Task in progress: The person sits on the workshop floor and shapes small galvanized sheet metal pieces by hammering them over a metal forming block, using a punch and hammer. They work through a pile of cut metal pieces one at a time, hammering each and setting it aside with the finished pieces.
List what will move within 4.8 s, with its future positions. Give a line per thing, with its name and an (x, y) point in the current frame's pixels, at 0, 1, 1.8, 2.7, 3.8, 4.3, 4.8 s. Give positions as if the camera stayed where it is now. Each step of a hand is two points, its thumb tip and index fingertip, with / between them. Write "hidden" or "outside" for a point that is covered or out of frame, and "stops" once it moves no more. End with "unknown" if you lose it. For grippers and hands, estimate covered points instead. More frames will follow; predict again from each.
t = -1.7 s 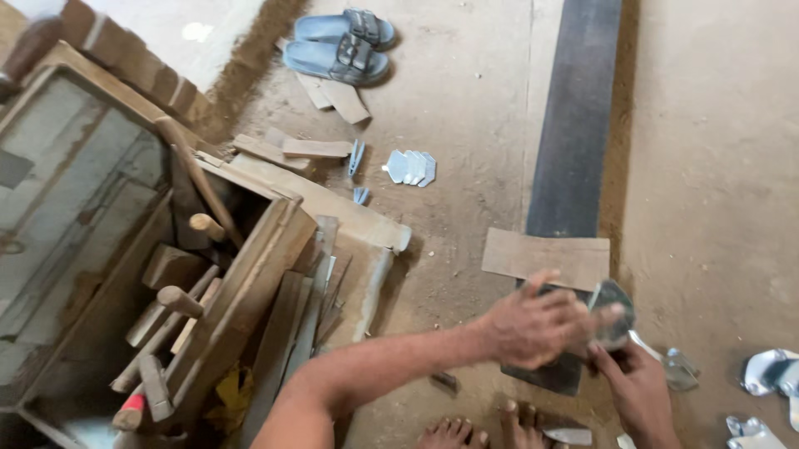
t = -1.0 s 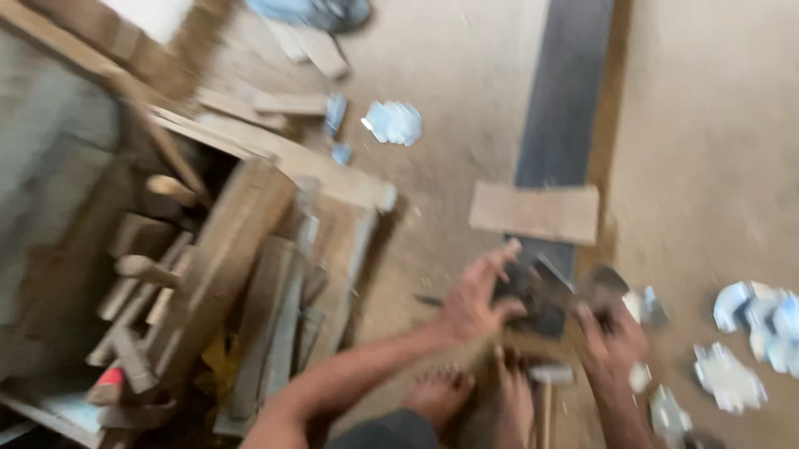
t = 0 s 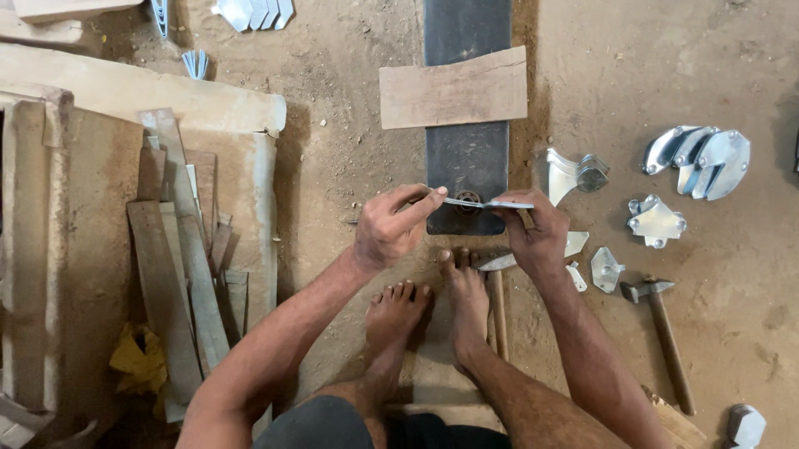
V-shaped galvanized sheet metal stack: (482, 203) (484, 204) (485, 201) (479, 171) (481, 176) stops
short steel punch: (377, 254) (377, 254) (377, 254) (377, 254) (377, 254) (398, 234) (427, 206)
left hand: (426, 207)/(440, 188) (425, 213)/(451, 192) (425, 211)/(453, 191) (433, 177)/(442, 148) (408, 155)/(395, 118) (379, 265)/(389, 249) (419, 218)/(434, 195)

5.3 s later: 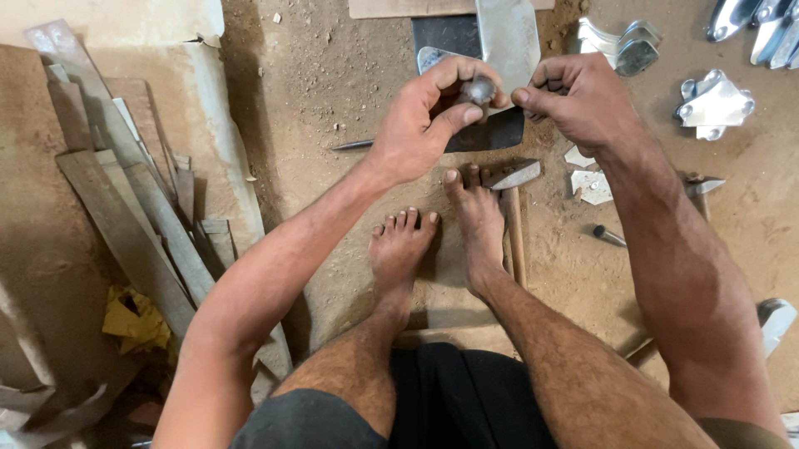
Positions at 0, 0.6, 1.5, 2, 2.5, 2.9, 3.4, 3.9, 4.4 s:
V-shaped galvanized sheet metal stack: (503, 54) (511, 91) (501, 69) (501, 42) (505, 52) (509, 42) (507, 41) (506, 43) (505, 51)
short steel punch: (477, 91) (481, 106) (477, 111) (473, 96) (470, 82) (466, 80) (467, 77) (467, 75) (478, 99)
hammer with light wooden handle: (514, 216) (514, 211) outside (568, 139) outside outside (550, 161) outside (759, 246)
left hand: (472, 114)/(491, 85) (475, 110)/(491, 92) (470, 99)/(470, 61) (465, 91)/(458, 59) (464, 89)/(452, 42) (468, 81)/(450, 39) (467, 82)/(450, 39) (462, 82)/(451, 31) (465, 83)/(466, 38)
right hand: (515, 98)/(527, 103) (512, 221)/(529, 215) (600, 261)/(631, 198) (591, 187)/(596, 199) (724, 266)/(691, 254) (702, 266)/(657, 251) (580, 207)/(590, 211) (636, 227)/(635, 214) (578, 199)/(580, 190)

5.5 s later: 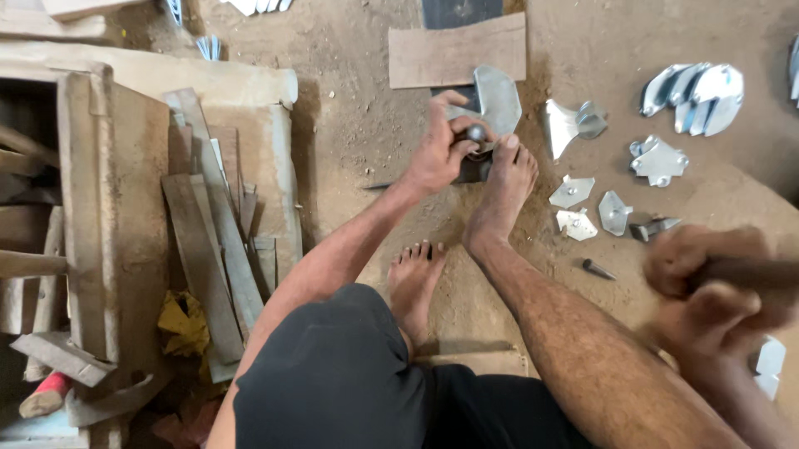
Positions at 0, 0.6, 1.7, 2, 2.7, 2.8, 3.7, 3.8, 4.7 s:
V-shaped galvanized sheet metal stack: (494, 105) (486, 110) (486, 110) (486, 110) (483, 119) (485, 118) (482, 143) stops
short steel punch: (474, 133) (455, 123) (444, 164) (432, 171) (403, 187) stops
hammer with light wooden handle: (755, 274) (519, 181) (540, 226) (519, 222) stops
left hand: (474, 141)/(467, 106) (455, 129)/(429, 105) (459, 179)/(450, 169) (430, 234)/(420, 207) (464, 148)/(456, 126) (459, 136)/(455, 117) (455, 150)/(447, 137) stops
right hand: (548, 186)/(537, 177) (530, 218)/(541, 223) (527, 239)/(540, 233) (528, 136)/(529, 128) (499, 145)/(501, 139) (495, 157)/(498, 154) (510, 159)/(511, 156) stops

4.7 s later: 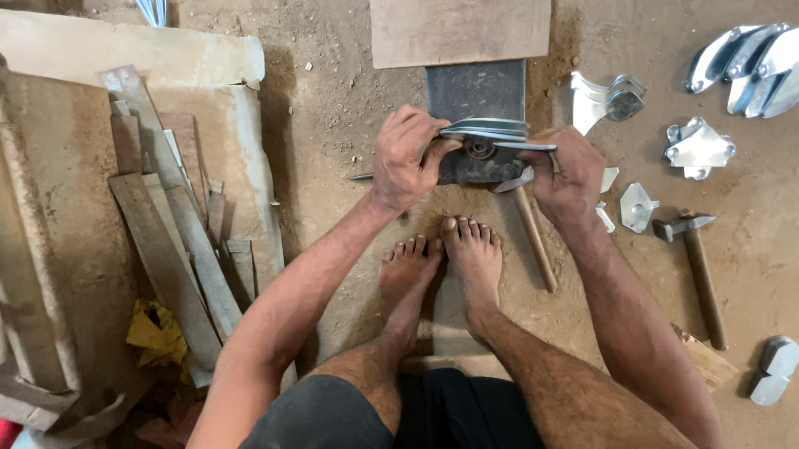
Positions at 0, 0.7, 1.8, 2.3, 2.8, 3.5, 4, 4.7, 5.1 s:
V-shaped galvanized sheet metal stack: (492, 133) (497, 145) (490, 118) (494, 121) (514, 120) (512, 119) (489, 91) (482, 73) (481, 70)
short steel punch: (388, 205) (388, 205) (388, 205) (429, 173) (476, 137) (483, 141) (491, 151) hidden hidden
hammer with light wooden handle: (531, 224) (531, 224) (531, 224) (531, 224) (531, 224) (529, 207) outside (554, 159) (558, 153)
left hand: (455, 141)/(447, 126) (451, 139)/(452, 135) (422, 137)/(415, 133) (397, 216)/(405, 202) (474, 153)/(490, 129) (479, 135)/(495, 118) (478, 132)/(497, 109) (475, 125)/(467, 94) (472, 123)/(459, 90)
right hand: (529, 146)/(529, 148) (530, 144)/(529, 148) (524, 135)/(529, 143) (524, 135)/(528, 141) (523, 137)/(526, 140) (526, 226)/(550, 219) (773, 290)/(746, 309) (598, 210)/(597, 195) (604, 226)/(606, 228)

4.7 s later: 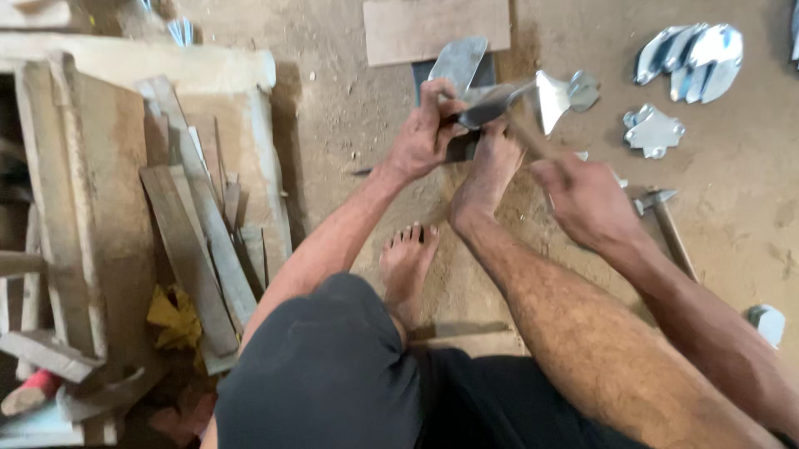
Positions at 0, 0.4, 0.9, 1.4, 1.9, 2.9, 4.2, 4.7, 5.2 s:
short steel punch: hidden hidden (452, 101) (459, 119) (454, 110) (456, 113) (442, 98) (444, 96) (408, 197)
hammer with light wooden handle: (524, 131) (528, 127) (682, 134) (579, 141) (606, 120) (591, 128) (510, 155) (519, 153) (522, 197)
left hand: (458, 117)/(448, 89) (455, 117)/(442, 87) (454, 117)/(439, 86) (450, 119)/(443, 86) (451, 117)/(436, 86) (451, 117)/(437, 80) (440, 103)/(411, 80) (443, 102)/(417, 79) (430, 201)/(424, 181)
right hand: (567, 172)/(565, 164) (573, 186)/(577, 193) (568, 206)/(570, 206) (567, 184)/(570, 177) (562, 204)/(567, 211) (580, 189)/(582, 202) (530, 193)/(541, 196) (530, 196)/(543, 205) (515, 190)/(531, 172)

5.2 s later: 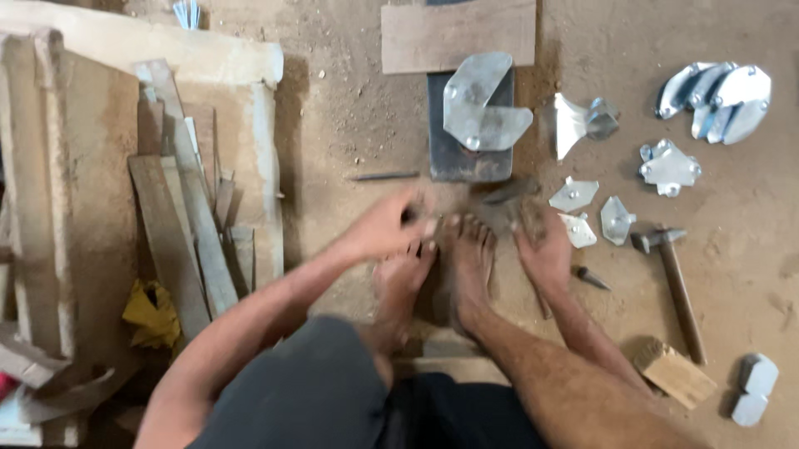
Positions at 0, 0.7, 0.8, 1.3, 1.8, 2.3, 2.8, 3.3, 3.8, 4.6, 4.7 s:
V-shaped galvanized sheet metal stack: (477, 107) (476, 96) (498, 100) (497, 112) (498, 121) (503, 103) (501, 116) (502, 116) (486, 132) (479, 144) (483, 143)
short steel punch: (411, 215) (399, 215) (397, 215) (388, 215) (388, 215) (388, 215) (388, 215) (388, 215) (388, 215) (435, 160) (455, 134)
left hand: (433, 222)/(429, 200) (459, 137)/(456, 121) (450, 115)/(461, 102) (452, 115)/(465, 92) (443, 112)/(462, 100) (466, 120)/(459, 96) (419, 157)/(418, 136) (468, 125)/(447, 120) (440, 147)/(431, 136) (428, 179)/(447, 161) (450, 157)/(465, 140)
right hand: (521, 217)/(539, 200) (502, 132)/(506, 125) (506, 136)/(524, 117) (507, 132)/(522, 124) (513, 126)/(521, 122) (518, 132)/(519, 128) (522, 136)/(524, 137) (523, 137)/(525, 140) (524, 140)/(525, 135) (524, 136)/(528, 142) (525, 137)/(529, 141)

